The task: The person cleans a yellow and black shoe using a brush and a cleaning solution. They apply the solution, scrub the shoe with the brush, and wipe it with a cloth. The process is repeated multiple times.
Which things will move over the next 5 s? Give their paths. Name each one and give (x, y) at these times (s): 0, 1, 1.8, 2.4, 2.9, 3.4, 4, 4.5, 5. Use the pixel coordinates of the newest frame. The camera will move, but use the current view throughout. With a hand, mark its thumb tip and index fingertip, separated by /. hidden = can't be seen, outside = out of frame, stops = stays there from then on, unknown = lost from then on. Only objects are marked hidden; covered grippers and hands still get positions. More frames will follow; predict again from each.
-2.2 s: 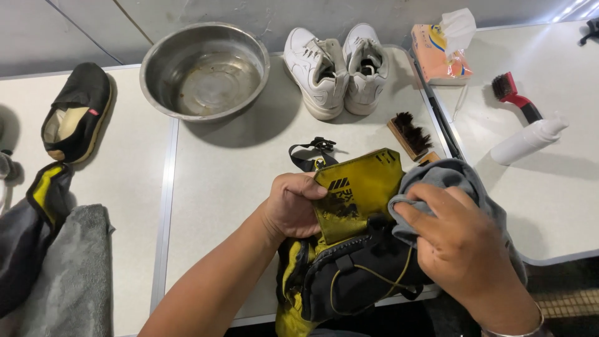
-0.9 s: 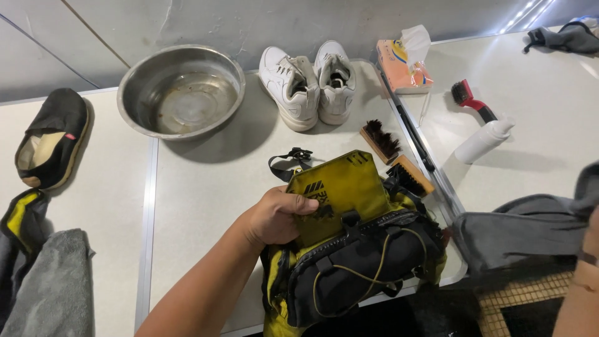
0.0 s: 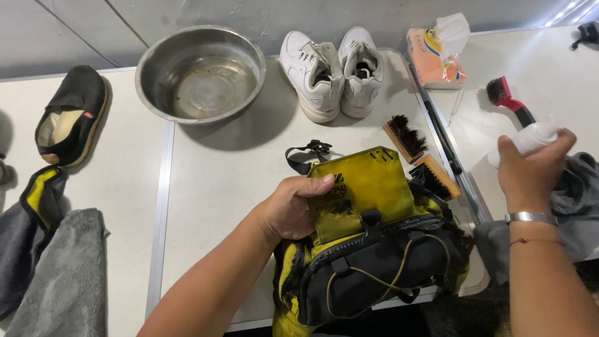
yellow and black waist bag: (369, 240) (351, 237) (345, 240) (361, 242) (365, 236) (359, 233) (354, 235) (340, 234) (341, 231)
white foam pump bottle: (526, 142) (355, 260) (372, 260) (541, 156) (534, 157) stops
long wooden brush with brown bristles: (404, 138) (404, 138) (404, 138) (404, 138) (404, 138) (402, 124) (463, 185) (346, 193) (323, 219)
left hand: (332, 179)/(364, 187) (320, 156)/(355, 177) (320, 159)/(352, 177) (329, 170)/(361, 176) (329, 169)/(362, 175) (327, 162)/(356, 177) (325, 168)/(357, 176) (322, 168)/(346, 185) (322, 167)/(344, 188)
right hand: (506, 140)/(552, 130) (336, 269)/(338, 214) (340, 271)/(356, 209) (519, 153)/(581, 130) (478, 166)/(508, 141) (403, 138)/(414, 136) (472, 194)/(484, 154) (333, 239)/(312, 223) (311, 259)/(296, 244)

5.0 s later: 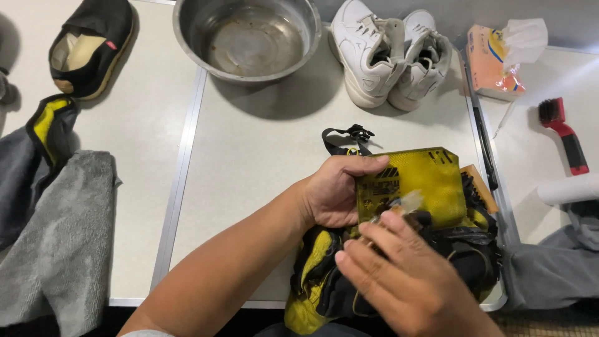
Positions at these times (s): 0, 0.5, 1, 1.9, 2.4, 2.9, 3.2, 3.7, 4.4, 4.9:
yellow and black waist bag: (397, 236) (398, 240) (397, 239) (400, 239) (403, 242) (415, 249) (421, 250) (418, 250) (407, 250) (409, 249)
long wooden brush with brown bristles: (386, 220) (385, 229) (401, 200) (369, 217) (398, 237) (387, 237) (393, 226) (384, 215) (439, 197) (440, 214)
left hand: (387, 162)/(409, 190) (387, 162)/(413, 190) (389, 160)/(408, 193) (381, 158)/(400, 192) (385, 167)/(412, 193) (388, 167)/(419, 190) (390, 167)/(417, 194) (386, 167)/(399, 207) (385, 176)/(404, 197) (382, 182)/(410, 197)
right hand: (378, 265)/(358, 245) (381, 253)/(355, 238) (394, 247)/(362, 230) (356, 247)/(347, 223) (402, 283)/(364, 254) (384, 272)/(352, 251) (388, 250)/(358, 237) (381, 250)/(352, 233) (425, 243)/(378, 224) (423, 255)/(384, 235)

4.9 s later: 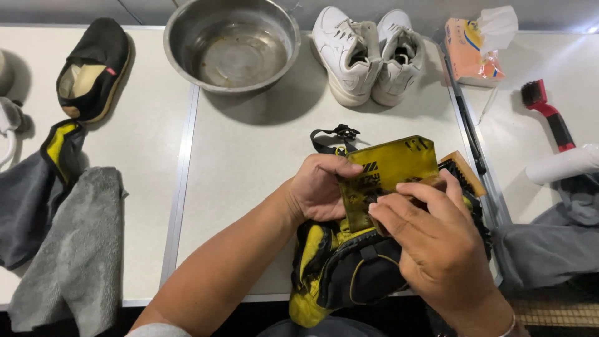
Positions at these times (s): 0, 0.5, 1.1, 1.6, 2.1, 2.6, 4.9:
yellow and black waist bag: (387, 230) (392, 231) (388, 232) (388, 227) (392, 233) (404, 235) (367, 231)
smooth blue-grey cloth: (552, 242) (552, 242) (552, 242) (552, 242) (552, 242) (552, 242) (504, 232)
long wooden brush with brown bristles: (410, 195) (400, 208) (406, 200) (367, 212) (495, 221) outside (436, 147)
left hand: (358, 171)/(384, 182) (358, 172)/(381, 184) (359, 170)/(386, 183) (357, 168)/(385, 180) (362, 167)/(400, 173) (359, 170)/(381, 179) (354, 158)/(385, 175)
right hand: (399, 234)/(361, 218) (391, 238)/(357, 223) (406, 228)/(366, 215) (378, 237)/(342, 230) (496, 241)/(489, 196) outside (459, 261)/(462, 236)

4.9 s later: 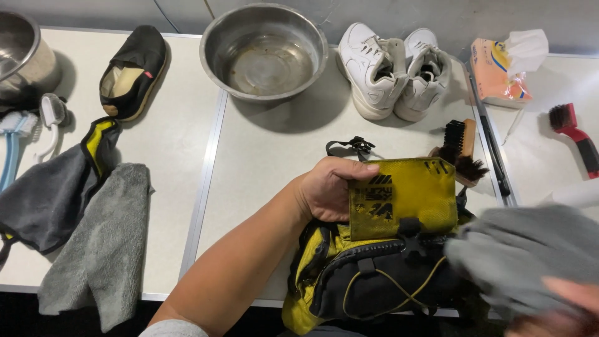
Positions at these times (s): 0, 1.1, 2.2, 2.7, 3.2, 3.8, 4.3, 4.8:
yellow and black waist bag: (386, 243) (385, 245) (386, 250) (399, 247) (399, 247) (402, 251) (393, 246) (385, 246)
smooth blue-grey cloth: (529, 257) (444, 219) (441, 234) (541, 247) (591, 254) (566, 258) stops
white foam pump bottle: (573, 197) (573, 197) (573, 197) (573, 197) (573, 197) (573, 197) (574, 228) (397, 267)
left hand: (378, 170)/(407, 190) (381, 173)/(403, 197) (380, 172)/(395, 202) (387, 169)/(408, 192) (380, 173)/(392, 186) (368, 211)/(367, 212) (363, 181)/(348, 197) (354, 181)/(342, 196)
right hand: (478, 284)/(483, 258) (480, 220)/(465, 217) (368, 247)/(376, 260) unknown

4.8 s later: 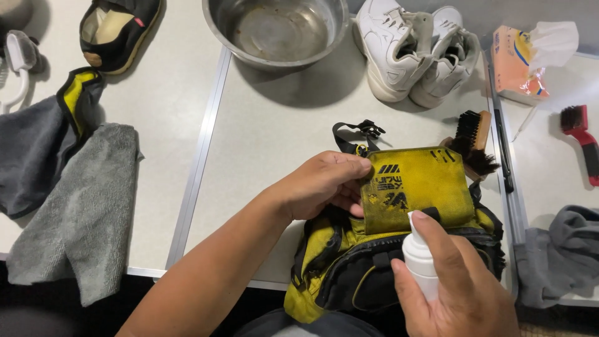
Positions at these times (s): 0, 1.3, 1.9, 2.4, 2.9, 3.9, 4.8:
yellow and black waist bag: (401, 236) (415, 245) (416, 243) (415, 237) (406, 236) (396, 237) (399, 235)
white foam pump bottle: (423, 262) outside outside (598, 190) stops
long wooden brush with brown bristles: (471, 159) (471, 159) (471, 159) (477, 162) (563, 214) (382, 222) (381, 221)
left hand: (373, 165)/(358, 180) (379, 169)/(386, 190) (378, 169)/(382, 189) (377, 166)/(359, 185) (380, 174)/(360, 188) (373, 174)/(372, 198) (372, 174)/(359, 196)
right hand: (399, 267)/(416, 215) outside (595, 180)/outside (468, 179)/(487, 158) outside/(586, 232) (376, 235)/(387, 199) (389, 236)/(366, 213)

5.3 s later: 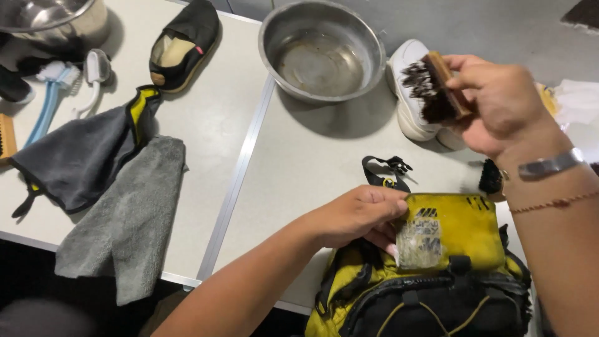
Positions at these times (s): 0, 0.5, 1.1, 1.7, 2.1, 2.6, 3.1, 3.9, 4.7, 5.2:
yellow and black waist bag: (429, 275) (413, 255) (402, 253) (421, 266) (425, 277) (431, 282) (433, 280) (433, 282) (441, 283) (445, 285)
long wooden brush with brown bristles: (438, 87) (320, 54) (313, 54) (472, 60) (510, 241) (511, 268) (519, 256) (520, 246) (521, 245) (528, 248)
left hand: (410, 205)/(394, 218) (409, 227)/(424, 228) (408, 239)/(420, 232) (413, 215)/(405, 228) (416, 213)/(406, 229) (416, 216)/(416, 229) (419, 217)/(411, 230) (414, 223)/(399, 236) (416, 232)/(429, 244) (409, 237)/(433, 242)
right hand: (452, 83)/(432, 69) (338, 60)/(330, 51) (335, 60)/(325, 53) (506, 81)/(490, 38) (495, 274)/(469, 248) (481, 289)/(460, 262) (499, 288)/(445, 254) (488, 259)/(454, 235) (481, 239)/(430, 227) (489, 240)/(452, 219)

